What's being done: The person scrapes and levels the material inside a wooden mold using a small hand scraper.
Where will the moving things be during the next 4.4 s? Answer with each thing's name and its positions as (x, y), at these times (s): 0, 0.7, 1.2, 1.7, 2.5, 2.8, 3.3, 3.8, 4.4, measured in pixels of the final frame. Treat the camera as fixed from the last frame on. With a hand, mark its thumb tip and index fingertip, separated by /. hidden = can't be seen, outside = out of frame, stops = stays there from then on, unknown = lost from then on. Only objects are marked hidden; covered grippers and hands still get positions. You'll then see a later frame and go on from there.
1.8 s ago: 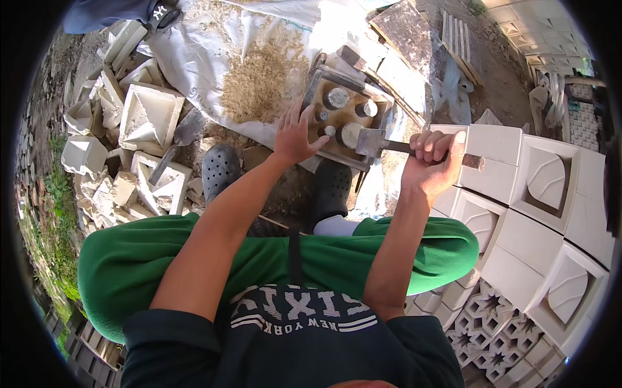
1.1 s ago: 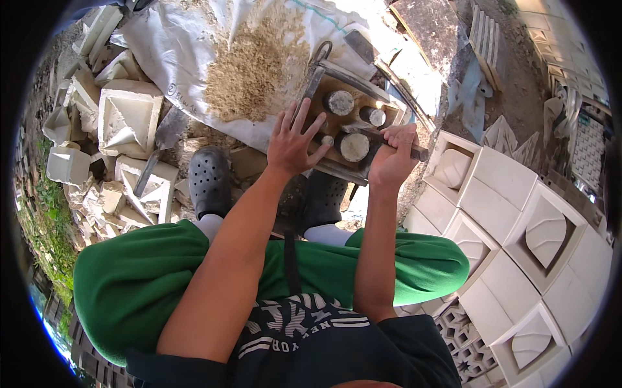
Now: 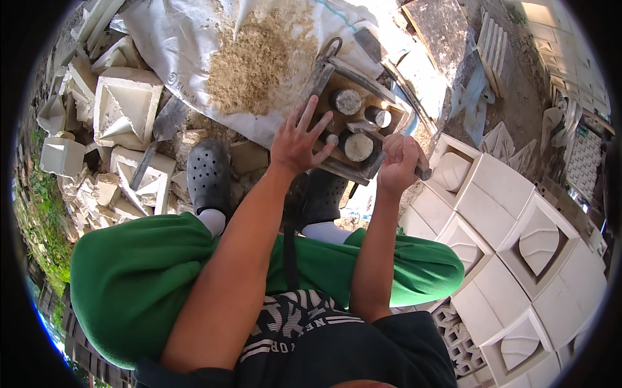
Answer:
left hand: (329, 143)/(332, 114) (328, 142)/(331, 112) (331, 143)/(332, 113) (331, 144)/(332, 113) (332, 143)/(332, 113) (330, 143)/(331, 113) (328, 142)/(322, 107) stops
right hand: (406, 135)/(396, 158) (411, 133)/(404, 157) (406, 126)/(399, 150) (399, 124)/(392, 147) (428, 134)/(415, 155) (420, 134)/(411, 156) (412, 138)/(402, 159) stops

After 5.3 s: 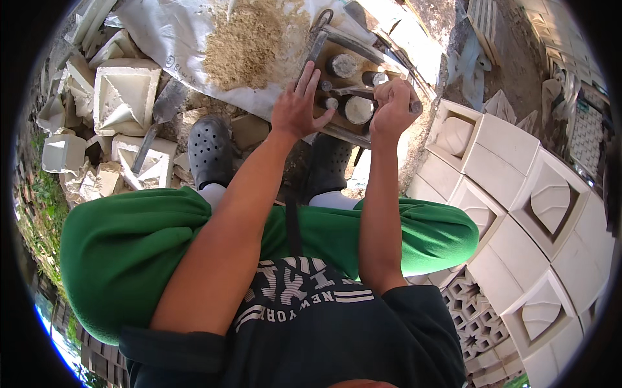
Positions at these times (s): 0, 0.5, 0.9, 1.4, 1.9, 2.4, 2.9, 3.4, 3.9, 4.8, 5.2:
metal hand scraper with flat head: (373, 95) (369, 102) (369, 98) (356, 103) (346, 106) (356, 125) (348, 113) (343, 104) (351, 109) (344, 108) (352, 114)
left hand: (329, 109)/(317, 71) (332, 112)/(310, 67) (332, 123)/(300, 66) (322, 135)/(292, 79) (314, 138)/(294, 76) (309, 142)/(291, 78) (306, 144)/(288, 79) (302, 139)/(288, 76) (300, 143)/(288, 78) (290, 137)/(287, 75) (292, 138)/(285, 76)
right hand: (396, 81)/(390, 101) (389, 84)/(382, 106) (395, 83)/(388, 104) (377, 91)/(368, 112) (348, 95)/(343, 114) (392, 130)/(372, 143) (363, 96)/(354, 115) (344, 85)/(339, 98) (353, 94)/(348, 111) (347, 86)/(344, 106) (355, 96)/(351, 113)

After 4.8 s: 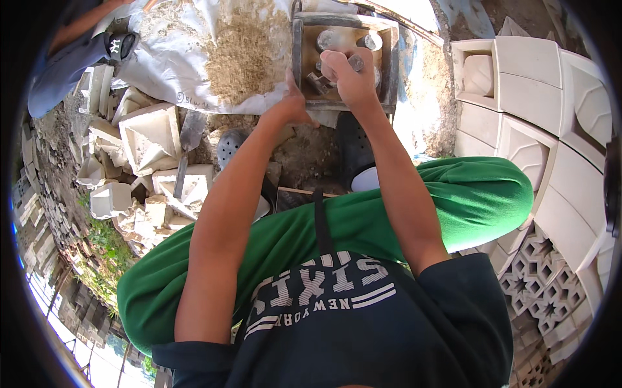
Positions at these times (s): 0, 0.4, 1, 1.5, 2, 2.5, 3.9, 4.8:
metal hand scraper with flat head: (334, 75) (341, 76) (343, 73) (346, 76) (347, 74) (343, 75) (350, 74) (352, 75)
right hand: (327, 53)/(333, 72) (335, 57)/(341, 76) (345, 48)/(352, 72) (350, 49)/(359, 75) (357, 48)/(364, 73) (348, 49)/(350, 70) (356, 51)/(358, 70) (353, 49)/(350, 70)

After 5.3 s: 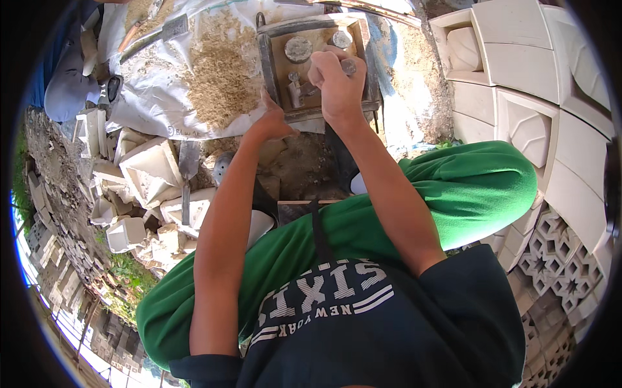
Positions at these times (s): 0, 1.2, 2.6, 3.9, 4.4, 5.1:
metal hand scraper with flat head: (318, 84) (309, 88) (312, 86) (308, 116) (298, 112) (317, 118)
right hand: (315, 56)/(322, 76) (315, 65)/(327, 87) (312, 62)/(325, 83) (314, 103)/(332, 123) (315, 138)/(334, 144) (308, 129)/(328, 137)

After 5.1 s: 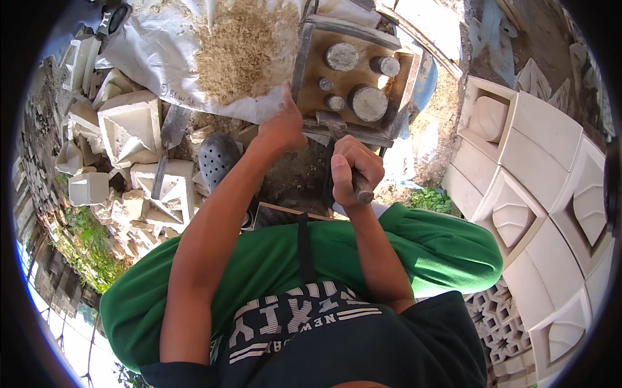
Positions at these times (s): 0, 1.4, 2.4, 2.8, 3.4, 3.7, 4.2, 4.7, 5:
metal hand scraper with flat head: (344, 151) (329, 159) (349, 151) (339, 139) (357, 143) (372, 145) (381, 151) (398, 155) (408, 159)
left hand: (299, 138)/(280, 87) (299, 133)/(279, 82) (298, 134)/(283, 84) (298, 132)/(283, 85) (297, 131)/(282, 83) (296, 132)/(283, 83) (298, 126)/(281, 80) (296, 127)/(281, 82) (302, 128)/(279, 78)
right hand: (332, 160)/(347, 173) (310, 189)/(324, 198) (357, 162)/(364, 173) (355, 137)/(352, 151) (374, 129)/(364, 145) (390, 134)/(381, 152) (401, 142)/(390, 159) (434, 151)/(424, 171) (437, 149)/(431, 172)

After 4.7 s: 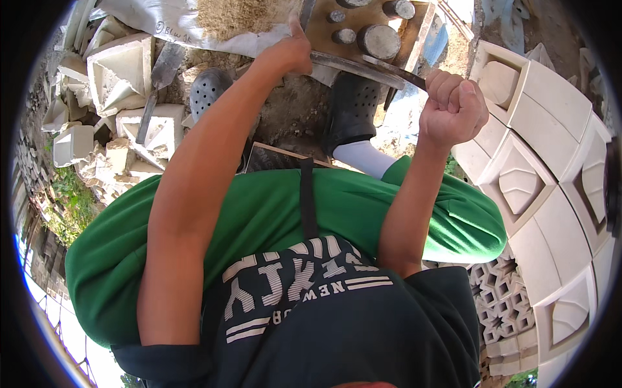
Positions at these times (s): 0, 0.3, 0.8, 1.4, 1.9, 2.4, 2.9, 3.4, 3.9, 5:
metal hand scraper with flat head: (419, 82) (430, 88) (429, 85) (422, 85) (416, 91) (424, 91) (420, 94) (397, 83) (394, 77) hidden
left hand: (300, 64)/(288, 20) (306, 67)/(286, 15) (303, 67)/(286, 14) (302, 64)/(287, 17) (302, 64)/(288, 18) (305, 63)/(292, 19) (307, 63)/(290, 20) (308, 61)/(295, 36) (311, 64)/(292, 40) (308, 63)/(293, 46)
right hand: (458, 81)/(446, 103) (461, 79)/(454, 105) (455, 69)/(446, 96) (446, 78)/(430, 91) (436, 102)/(430, 115) (452, 96)/(441, 111) (453, 93)/(443, 114) (415, 71)/(404, 88) (405, 59)/(399, 82) (433, 21)/(416, 39)

